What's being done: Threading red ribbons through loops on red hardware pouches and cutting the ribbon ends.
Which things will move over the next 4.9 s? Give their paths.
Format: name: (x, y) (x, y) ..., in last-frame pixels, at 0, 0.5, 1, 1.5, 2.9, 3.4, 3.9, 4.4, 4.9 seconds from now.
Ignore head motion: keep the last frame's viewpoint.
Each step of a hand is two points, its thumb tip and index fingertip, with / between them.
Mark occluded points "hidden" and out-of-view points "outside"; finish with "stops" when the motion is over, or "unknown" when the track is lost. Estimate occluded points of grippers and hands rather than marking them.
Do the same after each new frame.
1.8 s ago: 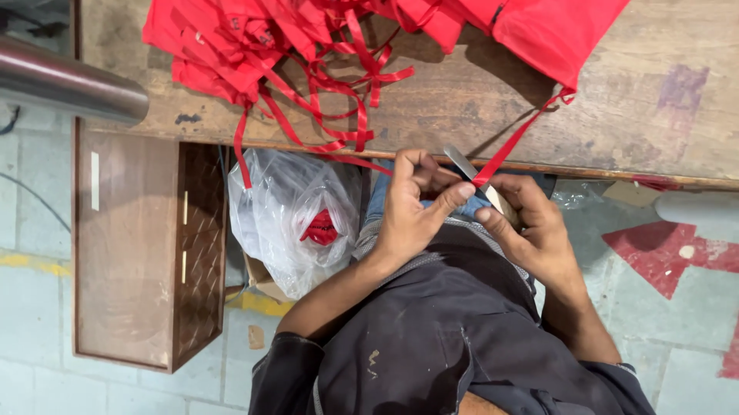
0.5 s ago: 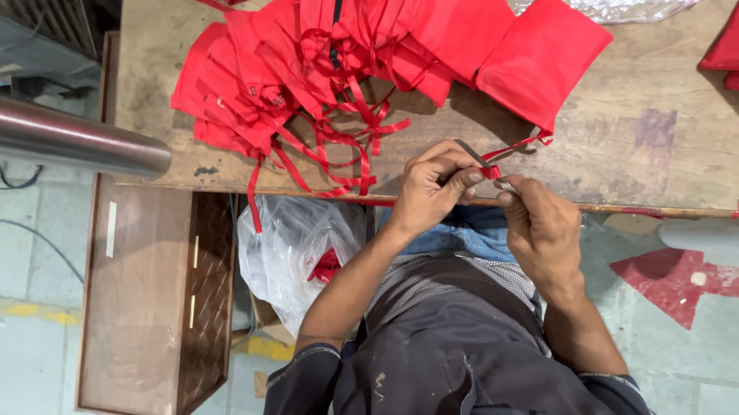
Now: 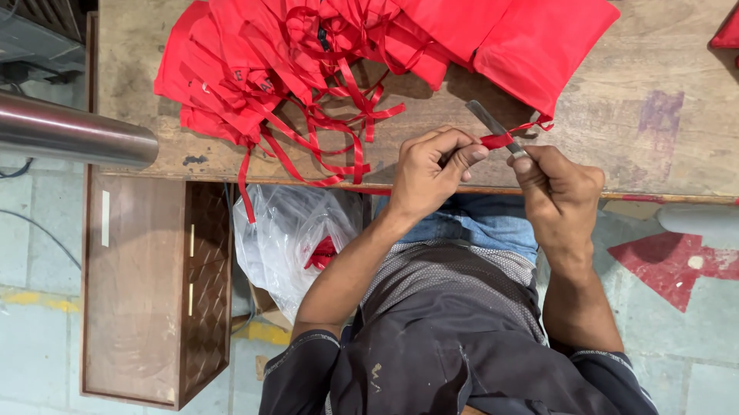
knife with pale handle: (508, 141) hidden hidden hidden (626, 100) stops
red hardware pouch: (545, 46) (545, 46) (515, 49) outside (462, 38) stops
red hardware pouch: (729, 29) (729, 29) hidden hidden outside (524, 71) (488, 93) (494, 96) (494, 111)
long red ribbon: (491, 142) (452, 140) (342, 195) (349, 205) (391, 206) (393, 208) (415, 212) (478, 226) (489, 207)
left hand: (485, 149)/(480, 150) (457, 147)/(452, 121) (325, 182)/(305, 169) (418, 207)/(415, 194) (476, 217)/(480, 209) (480, 221)/(482, 207) (495, 217)/(479, 171) (469, 195)/(506, 167) (492, 181)/(497, 172)
right hand: (519, 157)/(519, 157) (718, 196)/(696, 200) (562, 113)/(571, 59) outside outside (559, 104)/(559, 87) (512, 212)/(502, 200) (543, 207)/(531, 205) (542, 194)/(531, 188)

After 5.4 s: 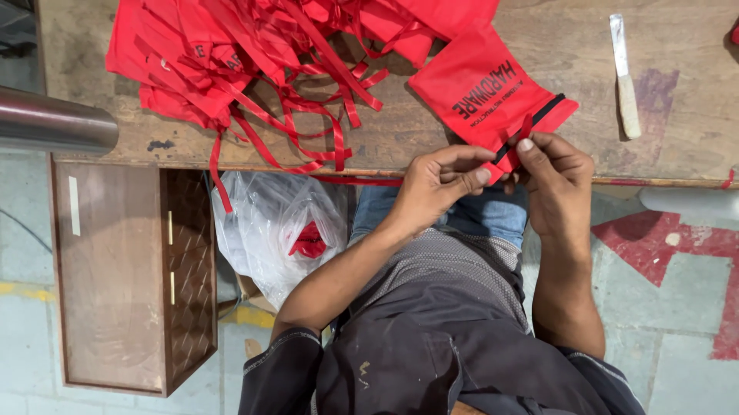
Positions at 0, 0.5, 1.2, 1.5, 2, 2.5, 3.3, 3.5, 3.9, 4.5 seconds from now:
long red ribbon: (387, 182) (523, 131) (523, 129) (523, 130) (516, 182) (474, 215) (473, 212) stops
right hand: (527, 143)/(515, 142) (531, 141)/(518, 139) (530, 142)/(517, 140) (529, 143)/(515, 139) (541, 165)/(524, 163) (511, 196)/(499, 202) (503, 186)/(495, 195) (503, 188)/(496, 185) (506, 184)/(503, 181) (503, 181)/(515, 174)

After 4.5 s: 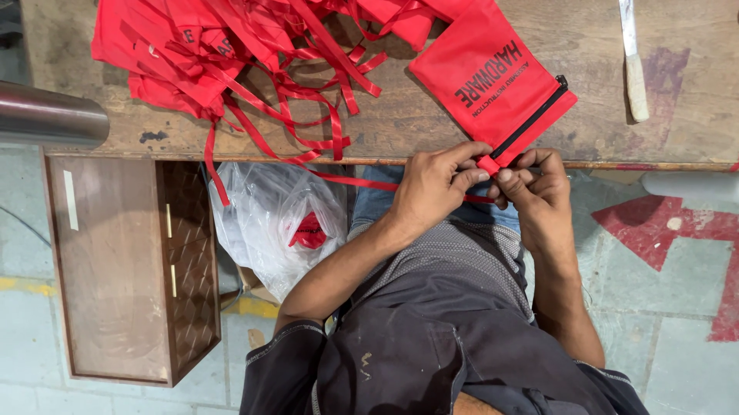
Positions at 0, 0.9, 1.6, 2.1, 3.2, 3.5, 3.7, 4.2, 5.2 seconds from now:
red hardware pouch: (493, 81) (491, 73) (487, 57) (520, 54) (450, 276) (461, 255) (439, 268) (455, 244) (502, 235)
long red ribbon: (476, 199) (476, 181) (362, 173) (361, 181) (314, 222) (326, 217) (325, 201) (334, 200) (354, 182)
left hand: (484, 172)/(487, 145) (470, 150)/(464, 142) (474, 157)/(459, 125) (480, 165)/(487, 156) (464, 236)/(478, 215) (465, 220)/(471, 202) (466, 224)/(472, 212) (458, 231)/(460, 221) (485, 223)/(488, 211)
right hand: (507, 171)/(521, 163) (492, 166)/(512, 145) (482, 137)/(486, 136) (500, 160)/(502, 141) (489, 250)/(500, 256) (509, 245)/(497, 245) (488, 237)/(481, 236) (470, 218)/(472, 207) (491, 191)/(476, 195)

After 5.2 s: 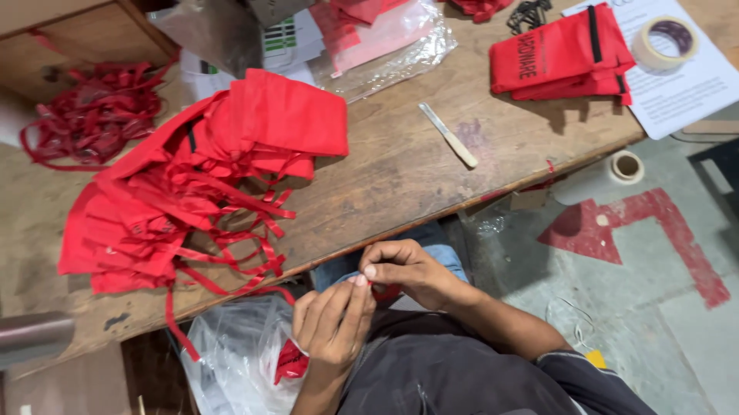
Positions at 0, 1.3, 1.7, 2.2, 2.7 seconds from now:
red hardware pouch: (387, 293) (359, 314) (349, 318) (351, 320) (358, 294)
long red ribbon: (277, 292) (287, 317) (283, 323) (279, 322) (375, 271)
left hand: (369, 288)/(361, 277) (356, 276)/(365, 270) (361, 285)/(366, 276) (352, 277)/(364, 270) (359, 290)/(355, 277)
right hand: (371, 269)/(367, 277) (370, 275)/(372, 261) (386, 273)/(391, 272) (367, 273)/(370, 261) (395, 251)/(397, 254)

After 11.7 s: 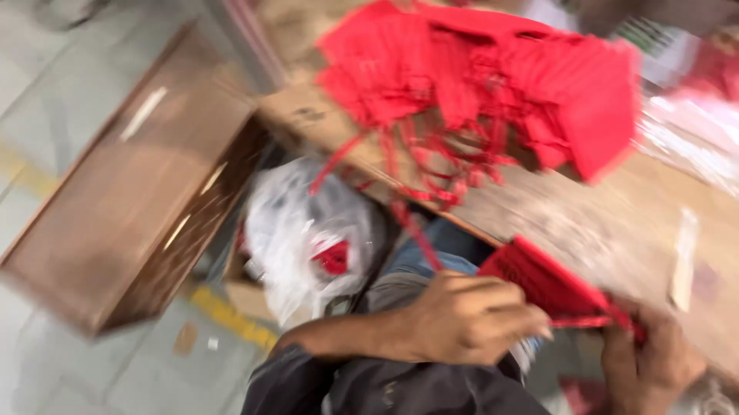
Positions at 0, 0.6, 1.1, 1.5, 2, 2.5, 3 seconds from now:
knife with pale handle: (685, 259) (685, 259) (682, 308) (564, 321) (558, 317) (574, 329) (592, 322)
red hardware pouch: (543, 282) outside stops
long red ribbon: (433, 259) (568, 297) (540, 297) (540, 308) (546, 311) (592, 324) (584, 299)
left hand: (532, 338)/(540, 336) (564, 300)/(562, 295) (539, 300)/(533, 305) (538, 313)/(531, 314) (539, 312)/(537, 314) (572, 326)/(605, 310) (566, 284)/(575, 282)
right hand: (648, 319)/(648, 309) (724, 254)/(727, 234) (675, 331)/(678, 336) (565, 330)/(578, 330) (554, 330)/(565, 318) (578, 333)/(586, 332) (598, 336)/(591, 333)

